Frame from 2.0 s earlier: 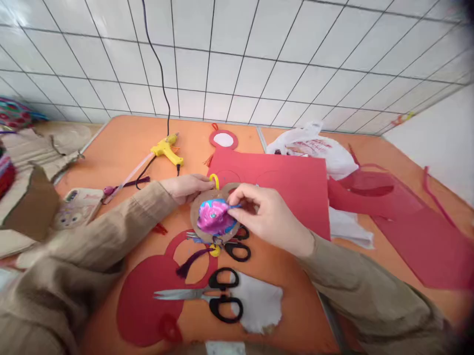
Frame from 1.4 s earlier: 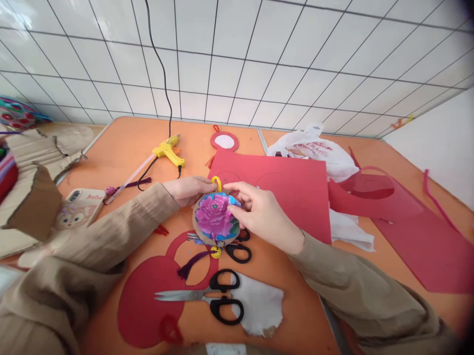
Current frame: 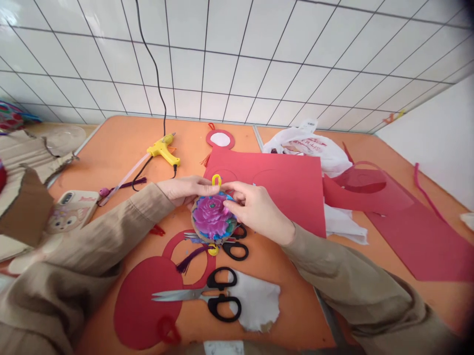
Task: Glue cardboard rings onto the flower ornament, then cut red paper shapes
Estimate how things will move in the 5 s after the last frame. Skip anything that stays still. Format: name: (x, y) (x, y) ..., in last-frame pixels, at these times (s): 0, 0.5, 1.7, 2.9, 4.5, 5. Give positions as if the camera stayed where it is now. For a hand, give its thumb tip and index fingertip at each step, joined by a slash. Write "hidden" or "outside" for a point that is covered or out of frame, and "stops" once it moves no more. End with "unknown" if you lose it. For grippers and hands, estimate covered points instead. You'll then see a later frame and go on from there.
cardboard disc ornament with yellow loop and tassel: (214, 217) hidden (218, 200) (218, 194) (145, 84) (155, 106)
pink and blue floral fabric circle: (214, 216) hidden (216, 198) (217, 192) (135, 82) (145, 137)
right hand: (225, 202)/(217, 192) (231, 186)/(233, 197) (227, 194)/(237, 200) (239, 174)/(241, 187) unknown

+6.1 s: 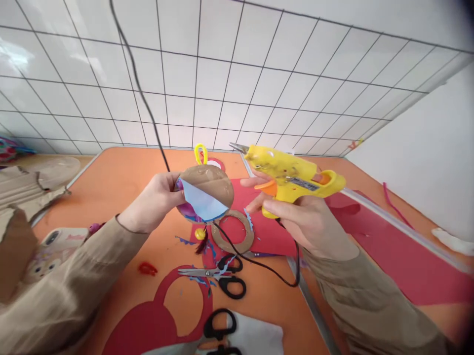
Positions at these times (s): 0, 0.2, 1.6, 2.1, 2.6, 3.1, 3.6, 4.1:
cardboard disc ornament with yellow loop and tassel: (207, 187) (209, 191) (244, 244) (246, 242) (248, 248) (248, 249) (248, 247) (256, 251)
pink and blue floral fabric circle: (200, 202) (203, 205) (229, 257) (232, 256) (233, 262) (234, 262) (236, 261) (243, 269)
yellow hot glue gun: (287, 175) (300, 181) (225, 200) (232, 199) (232, 203) (231, 206) (231, 202) (222, 203)
left hand: (201, 202)/(199, 195) (200, 203)/(199, 198) (241, 248)/(236, 242) (241, 246)/(236, 241) (243, 249)/(235, 246) (243, 250)/(236, 247) (243, 246)/(234, 247) (228, 255)/(234, 256)
right hand: (263, 201)/(257, 183) (265, 203)/(256, 197) (225, 210)/(214, 202) unknown

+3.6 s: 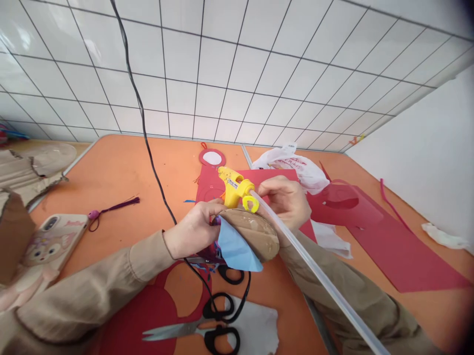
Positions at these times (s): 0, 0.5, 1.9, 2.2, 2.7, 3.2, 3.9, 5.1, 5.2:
cardboard disc ornament with yellow loop and tassel: (249, 235) (256, 238) (211, 187) (218, 191) (217, 190) (217, 190) (216, 187) (209, 190) (209, 190)
pink and blue floral fabric circle: (236, 248) (243, 255) (208, 206) (212, 211) (212, 209) (212, 209) (212, 207) (206, 205) (207, 205)
yellow hot glue gun: (237, 187) (220, 190) hidden (255, 225) (256, 224) (253, 226) (259, 224) (257, 208) (258, 207)
left hand: (244, 234)/(235, 235) (227, 243)/(234, 243) (208, 203)/(213, 197) (210, 206)/(215, 201) (207, 202)/(218, 197) (211, 203)/(216, 201) (209, 197)/(221, 195) (204, 199)/(213, 196) (204, 200)/(212, 198)
right hand: (248, 197)/(259, 190) (228, 208)/(224, 206) (255, 245)/(247, 232) (236, 243)/(244, 233) (238, 235)/(242, 220) (236, 233)/(250, 236) (241, 233)/(246, 228) (243, 223)/(252, 227) (243, 220)/(256, 228)

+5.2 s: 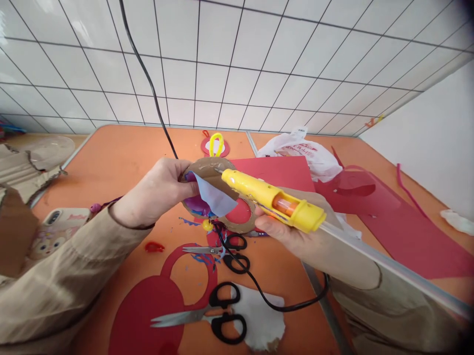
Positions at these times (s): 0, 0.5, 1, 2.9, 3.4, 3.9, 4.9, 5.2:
cardboard disc ornament with yellow loop and tassel: (212, 180) (209, 180) (204, 173) hidden (166, 125) (208, 158) (231, 200) (233, 205)
pink and blue floral fabric circle: (210, 197) (206, 195) (198, 187) hidden (157, 158) (202, 177) (230, 204) (232, 207)
yellow hot glue gun: (273, 200) (274, 194) (282, 193) (167, 225) (158, 215) (157, 195) stops
left hand: (207, 192)/(216, 189) (204, 191)/(203, 187) (200, 184)/(198, 178) unknown
right hand: (250, 212)/(264, 220) (251, 206)/(267, 216) (258, 206)/(286, 221) (191, 224)/(184, 219) (178, 218)/(175, 212) unknown

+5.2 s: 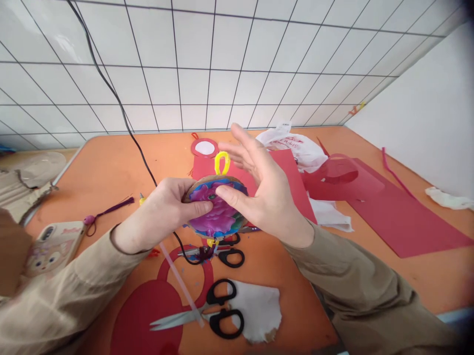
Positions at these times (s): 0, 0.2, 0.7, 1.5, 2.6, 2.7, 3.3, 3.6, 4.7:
cardboard disc ornament with yellow loop and tassel: (217, 204) (217, 205) (217, 205) (212, 198) (217, 207) (217, 208) (216, 210) (215, 214) (201, 226)
pink and blue floral fabric circle: (216, 206) (216, 206) (216, 207) (210, 198) (216, 207) (216, 208) (214, 210) (213, 214) (200, 225)
left hand: (219, 205)/(215, 207) (221, 204)/(216, 206) (219, 212)/(215, 206) (211, 195)/(206, 197) (219, 204)/(212, 204) (219, 207)/(215, 205) (218, 192)/(202, 199) (213, 190)/(202, 198) (211, 204)/(205, 208)
right hand: (215, 186)/(224, 127) (219, 182)/(224, 128) (218, 182)/(218, 136) (223, 181)/(216, 156) (219, 174)/(245, 194) (217, 177)/(243, 194) (218, 180)/(239, 196) (213, 182)/(237, 199) (201, 202)/(229, 209)

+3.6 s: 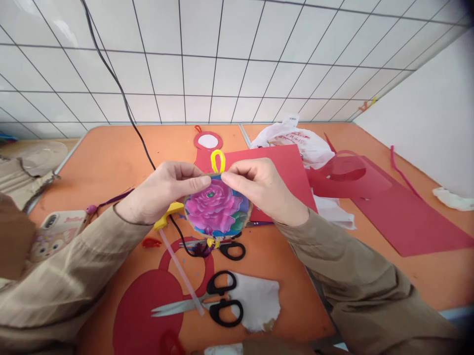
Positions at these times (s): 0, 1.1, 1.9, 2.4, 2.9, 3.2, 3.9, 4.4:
cardboard disc ornament with yellow loop and tassel: (218, 206) (204, 218) (180, 179) (192, 197) (196, 199) (200, 209) (206, 217) (203, 219)
pink and blue floral fabric circle: (216, 206) (202, 217) (179, 177) (192, 194) (195, 195) (197, 196) (203, 199) (198, 208)
left hand: (217, 182)/(205, 190) (214, 196)/(207, 200) (181, 153)/(174, 164) (198, 168)/(189, 181) (200, 170)/(192, 185) (204, 176)/(195, 191) (214, 182)/(209, 191) (216, 179)/(213, 192)
right hand: (217, 174)/(241, 192) (204, 194)/(232, 202) (209, 202)/(200, 200) (206, 205)/(210, 209) (202, 213)/(209, 219) (207, 194)/(211, 204) (214, 184)/(214, 189) (211, 194)/(210, 202)

